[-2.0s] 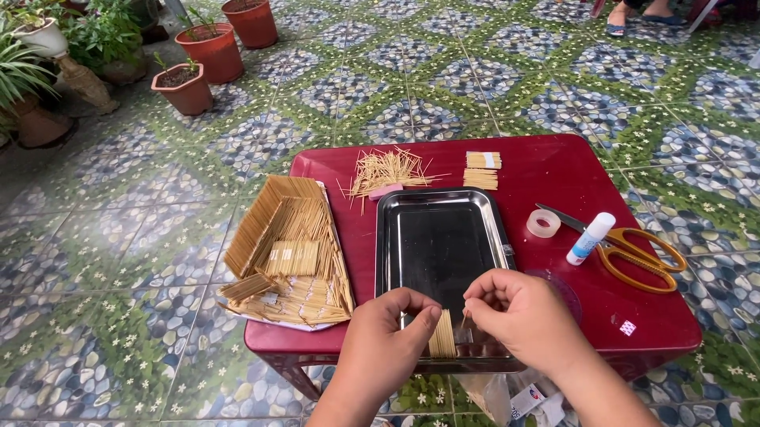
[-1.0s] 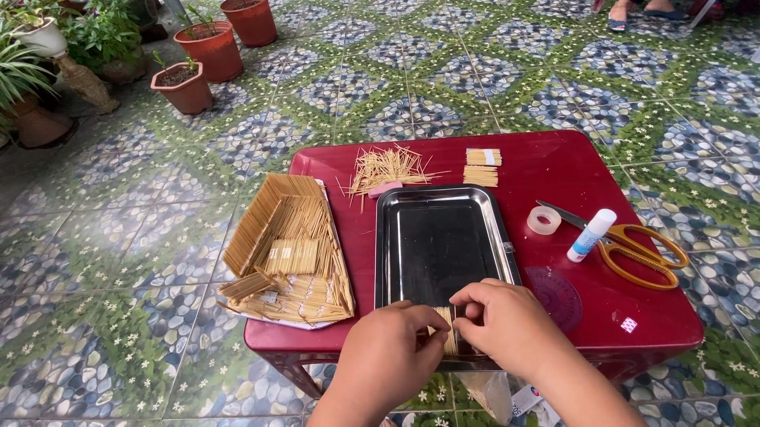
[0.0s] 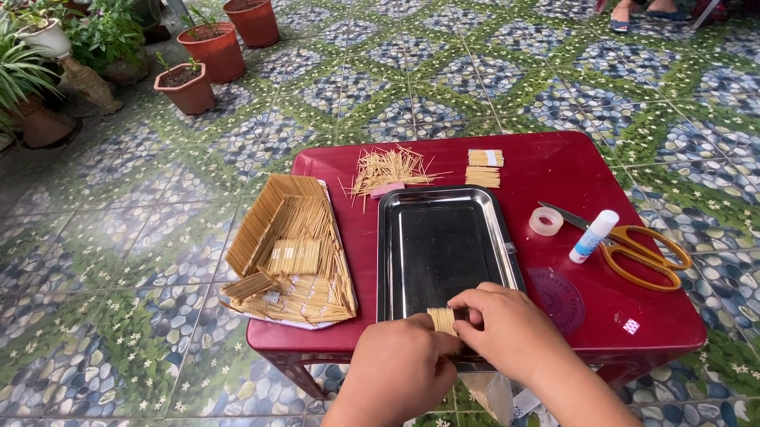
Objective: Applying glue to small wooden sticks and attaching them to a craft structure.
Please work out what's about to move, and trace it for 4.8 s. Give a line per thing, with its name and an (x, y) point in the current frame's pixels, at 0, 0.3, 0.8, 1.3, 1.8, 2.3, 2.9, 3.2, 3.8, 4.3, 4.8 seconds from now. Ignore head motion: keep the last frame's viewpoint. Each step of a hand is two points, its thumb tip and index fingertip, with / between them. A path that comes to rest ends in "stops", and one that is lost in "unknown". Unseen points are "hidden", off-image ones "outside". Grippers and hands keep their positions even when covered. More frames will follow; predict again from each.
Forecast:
left hand: (440, 364)/(452, 359) (439, 364)/(451, 359) (442, 364)/(450, 358) (441, 360)/(454, 358) (443, 365)/(449, 361) (442, 365)/(447, 366) (445, 343)/(443, 323) (456, 344)/(442, 333) (458, 346)/(445, 333) (456, 343)/(445, 339) (449, 341)/(439, 342)
right hand: (459, 325)/(450, 309) (459, 325)/(451, 317) (474, 320)/(468, 338) (474, 319)/(465, 335) (472, 316)/(461, 334) (472, 318)/(467, 340) (476, 323)/(480, 349) (474, 325)/(467, 346) (475, 325)/(471, 349) (475, 330)/(474, 353) (468, 331)/(467, 350)

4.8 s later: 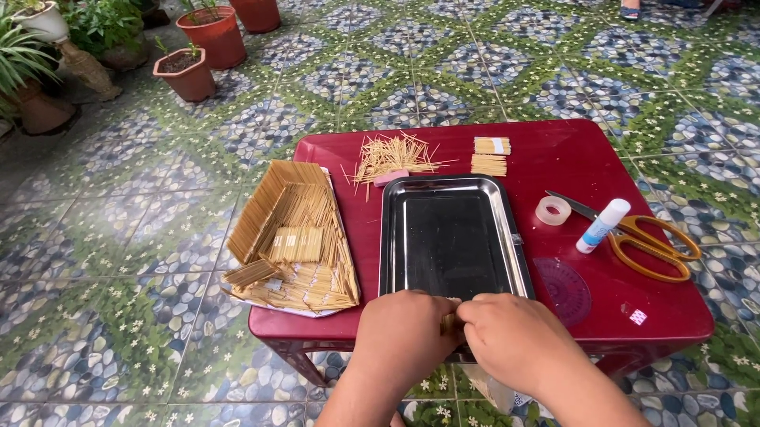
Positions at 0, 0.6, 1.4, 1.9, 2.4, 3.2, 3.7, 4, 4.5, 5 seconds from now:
left hand: (452, 329)/(442, 330) (454, 328)/(440, 330) (456, 331)/(444, 331) (456, 331)/(441, 330) (450, 329)/(435, 333) (453, 330)/(440, 328) (449, 328)/(439, 333) (442, 328)/(457, 312) (448, 319)/(450, 292) (437, 294)/(458, 296)
right hand: (472, 319)/(471, 338) (471, 315)/(473, 335) (473, 319)/(476, 338) (471, 316)/(470, 333) (470, 316)/(466, 332) (470, 317)/(471, 334) (470, 320)/(475, 338) (466, 325)/(472, 344) (505, 285)/(476, 291) (480, 284)/(458, 276)

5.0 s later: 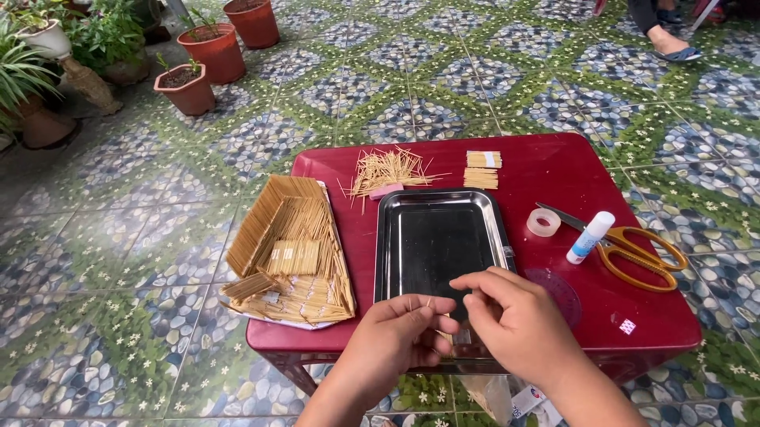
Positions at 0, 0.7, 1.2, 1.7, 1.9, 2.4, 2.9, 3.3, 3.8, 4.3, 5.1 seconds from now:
thin wooden toothpick: (443, 334) (446, 315) (448, 305) (447, 314) (448, 314) (442, 300) (440, 300) (440, 302) (441, 301) (423, 292) (433, 300)
thin wooden toothpick: (427, 305) (418, 309) (411, 311) (412, 315) (412, 315) (406, 312) (405, 311) (404, 311) (404, 310) (394, 306) (403, 311)
left hand: (432, 307)/(453, 308) (426, 304)/(446, 302) (445, 317)/(440, 326) (448, 321)/(442, 330) (448, 322)/(444, 329) (445, 315)/(444, 320) (444, 314)/(444, 321) (444, 315)/(442, 323) (439, 317)/(442, 320) (431, 307)/(429, 313) (437, 312)/(437, 324)
right hand: (473, 297)/(452, 288) (464, 297)/(464, 309) (457, 306)/(446, 281) (449, 306)/(449, 320) (451, 304)/(451, 317) (450, 324)/(445, 274) (443, 347)/(437, 278) (443, 347)/(439, 287) (440, 345)/(440, 284) (458, 316)/(441, 299) (469, 305)/(436, 273)

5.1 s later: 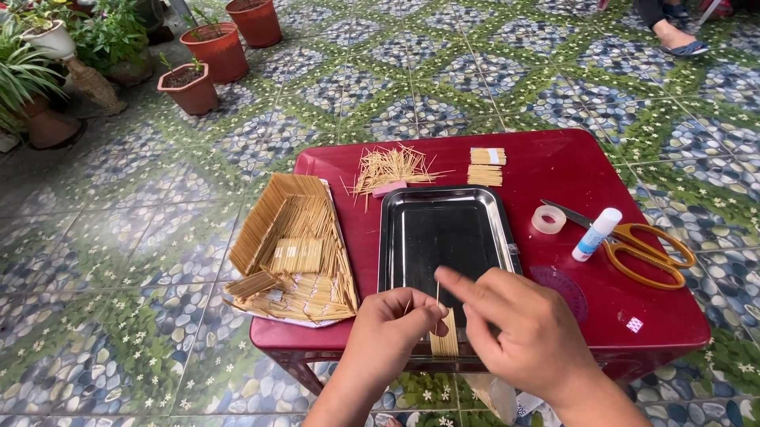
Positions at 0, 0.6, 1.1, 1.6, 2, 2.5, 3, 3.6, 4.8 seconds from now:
thin wooden toothpick: (437, 297) (452, 302) (444, 312) (445, 309) (453, 306) (459, 317) (463, 326) (460, 325) (455, 320)
thin wooden toothpick: (406, 308) (415, 314) (403, 301) (424, 319) (421, 318) (426, 319) (416, 313) (418, 316) hidden
left hand: (440, 309)/(441, 321) (454, 316)/(439, 335) (434, 304)/(436, 310) (454, 329)/(444, 338) (452, 324)/(445, 336) (456, 324)/(453, 335) (431, 320)/(441, 323) (428, 328)/(439, 325) (436, 358)/(460, 347)
right hand: (473, 302)/(439, 269) (448, 304)/(444, 315) (452, 319)/(452, 325) (452, 310)/(453, 323) (459, 301)/(451, 294) (462, 307)/(461, 314) (464, 320)/(457, 305) stops

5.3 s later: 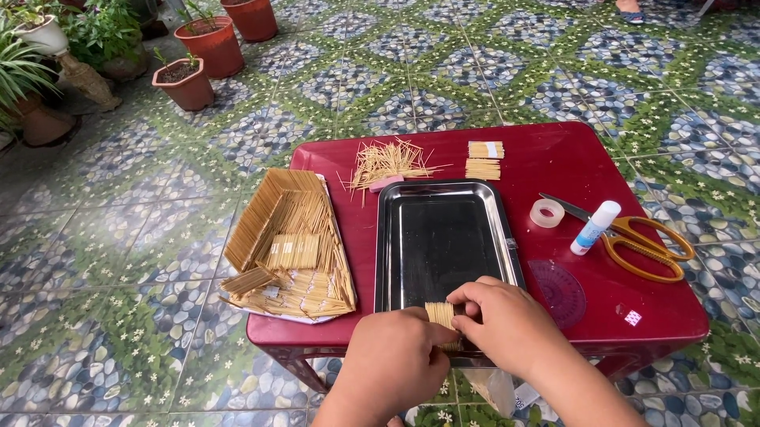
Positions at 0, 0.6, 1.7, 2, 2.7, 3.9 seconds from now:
left hand: (434, 356)/(452, 349) (433, 356)/(452, 352) (437, 355)/(441, 359) (437, 358)/(450, 356) (436, 356)/(438, 361) (440, 342)/(437, 326)
right hand: (457, 320)/(450, 305) (458, 320)/(451, 313) (475, 312)/(450, 316) (480, 316)/(453, 318) (478, 314)/(457, 321) (477, 322)/(480, 342)

